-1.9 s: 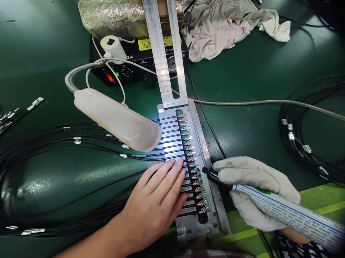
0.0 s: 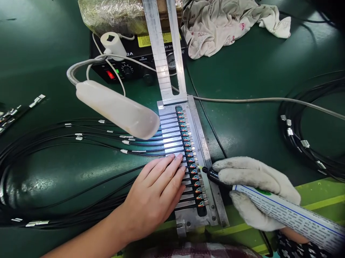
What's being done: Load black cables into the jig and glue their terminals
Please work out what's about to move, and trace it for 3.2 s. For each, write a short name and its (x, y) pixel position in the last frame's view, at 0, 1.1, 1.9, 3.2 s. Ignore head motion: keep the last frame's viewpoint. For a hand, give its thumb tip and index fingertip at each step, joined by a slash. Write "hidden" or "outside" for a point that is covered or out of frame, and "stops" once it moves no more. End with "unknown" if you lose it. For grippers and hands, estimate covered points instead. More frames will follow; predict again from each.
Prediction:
white printed glue tube with black nozzle: (282, 211) (284, 212) (293, 231) (290, 229)
left hand: (182, 185)/(186, 171) (181, 183)/(186, 170) (187, 205)/(191, 187) (189, 206)/(193, 191)
right hand: (228, 193)/(224, 175) (231, 192)/(226, 176) (232, 204)/(229, 189) (233, 203)/(230, 188)

